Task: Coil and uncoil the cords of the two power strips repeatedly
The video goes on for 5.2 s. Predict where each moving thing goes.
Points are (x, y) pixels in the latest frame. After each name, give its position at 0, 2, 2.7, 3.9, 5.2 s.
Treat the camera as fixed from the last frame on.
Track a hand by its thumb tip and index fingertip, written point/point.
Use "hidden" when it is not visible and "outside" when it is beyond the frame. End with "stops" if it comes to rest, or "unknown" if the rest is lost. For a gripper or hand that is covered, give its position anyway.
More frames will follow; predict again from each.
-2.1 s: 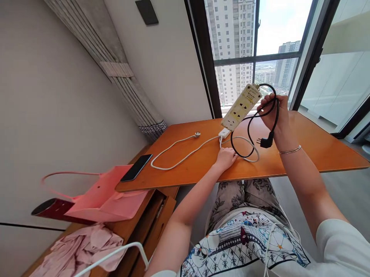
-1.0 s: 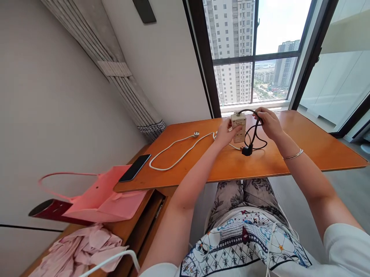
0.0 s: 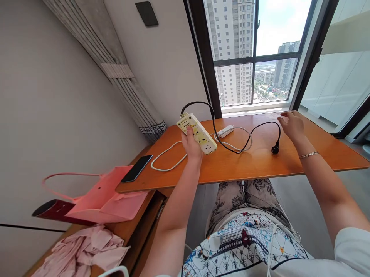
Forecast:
yellowed power strip with black cord: (197, 133) (223, 161) (224, 162) (229, 162) (238, 159)
left hand: (186, 125)/(188, 124) (214, 137)/(219, 143) (213, 138)/(218, 144) (225, 138)/(228, 142) (250, 132)/(247, 130)
right hand: (278, 118)/(279, 116) (238, 137)/(240, 131) (248, 130)/(245, 130) (252, 135)/(250, 127) (250, 149)/(244, 149)

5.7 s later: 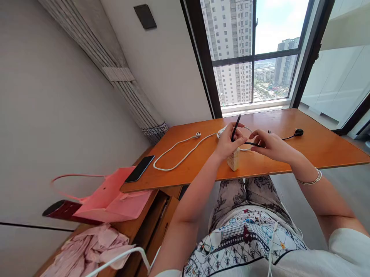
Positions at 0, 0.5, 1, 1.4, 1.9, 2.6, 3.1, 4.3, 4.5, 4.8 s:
yellowed power strip with black cord: (234, 158) (235, 158) (235, 159) (232, 157) (239, 162) (234, 159) (239, 167) (230, 177) (233, 178) (239, 180)
left hand: (251, 138)/(244, 128) (243, 127)/(241, 136) (241, 124)/(238, 135) (226, 122)/(223, 132) (223, 120)/(222, 134) (214, 118)/(220, 127) (234, 126)/(239, 128) (253, 140)/(244, 152) (245, 132)/(237, 150) (231, 123)/(229, 143)
right hand: (250, 148)/(249, 142) (246, 125)/(244, 120) (244, 126)/(246, 129) (250, 133)/(246, 136) (253, 136)/(250, 142) (252, 149)/(247, 146) (232, 152)/(235, 141) (240, 152)/(236, 138) (242, 150)/(234, 134) (248, 141)/(243, 132)

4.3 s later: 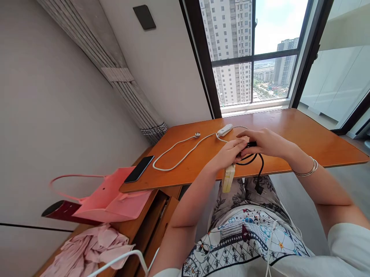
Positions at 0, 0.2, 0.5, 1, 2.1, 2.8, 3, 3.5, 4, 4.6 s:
yellowed power strip with black cord: (229, 177) (232, 178) (238, 180) (238, 177) (241, 182) (239, 180) (240, 181) (241, 183) (239, 184) (231, 171)
left hand: (252, 140)/(243, 152) (243, 132)/(236, 150) (230, 124)/(228, 143) (239, 132)/(236, 145) (236, 136)/(236, 149) (230, 134)/(228, 149) (227, 133)/(225, 149) (225, 136)/(225, 150) (226, 137)/(225, 152) (203, 131)/(213, 147)
right hand: (239, 152)/(235, 139) (241, 150)/(233, 134) (247, 141)/(242, 132) (244, 138)/(243, 140) (245, 137)/(249, 145) (251, 137)/(244, 143) (255, 141)/(244, 148) (250, 143)/(243, 150) (246, 142)/(242, 152) (248, 169)/(243, 157)

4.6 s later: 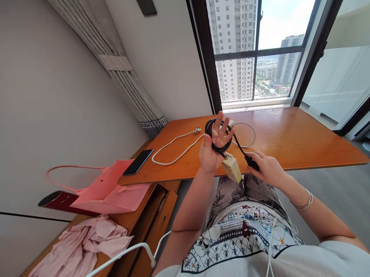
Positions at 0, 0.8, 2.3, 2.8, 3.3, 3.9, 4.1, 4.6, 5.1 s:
yellowed power strip with black cord: (232, 168) (243, 177) (232, 177) (238, 170) (254, 163) (254, 140) (257, 138) (257, 139) (252, 142)
right hand: (248, 166)/(244, 154) (230, 130)/(243, 142) (255, 123)/(258, 142) (237, 168)/(235, 153) (248, 174)/(242, 156) (256, 134)/(246, 137) (258, 130)/(250, 135) (257, 133)/(252, 137) (250, 134)/(246, 139)

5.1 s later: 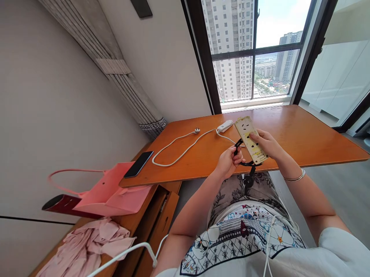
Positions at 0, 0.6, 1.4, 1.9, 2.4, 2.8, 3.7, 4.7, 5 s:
yellowed power strip with black cord: (251, 141) (246, 147) (235, 138) (243, 130) (243, 130) (254, 111) (266, 114) stops
left hand: (237, 146)/(238, 150) (248, 150)/(246, 150) (238, 137)/(238, 143) (245, 139)/(245, 138) (244, 135)/(244, 134) (241, 135)/(241, 133) (243, 150)/(244, 148) (244, 153)/(247, 153) (244, 152)/(247, 152)
right hand: (248, 133)/(245, 139) (238, 140)/(244, 147) (247, 140)/(246, 137) (256, 133)/(253, 130) (256, 135)/(253, 134) (268, 118)/(265, 118) (276, 113)/(274, 115) (277, 121)/(274, 124) (275, 124)/(272, 123)

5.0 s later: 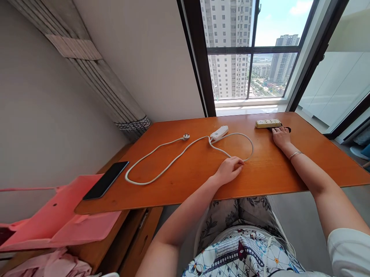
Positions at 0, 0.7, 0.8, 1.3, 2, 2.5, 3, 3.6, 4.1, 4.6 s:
white power strip with white cord: (219, 133) (220, 134) (221, 135) (225, 140) (223, 156) (227, 158) (230, 158) (228, 173) (225, 189) (243, 191)
left hand: (241, 167)/(244, 167) (224, 153)/(227, 146) (218, 151)/(221, 143) (223, 155)/(229, 157) (238, 144)/(233, 150) (209, 121)/(221, 118) (236, 147)/(235, 134) (258, 182)/(253, 159) (244, 168)/(231, 171) (188, 134)/(197, 161)
right hand: (274, 133)/(270, 131) (253, 150)/(251, 148) (258, 153)/(255, 153) (270, 168)/(267, 167) (282, 141)/(277, 141) (264, 156)/(261, 148) (250, 174)/(241, 163) (252, 175)/(253, 168) (272, 159)/(267, 161) unknown

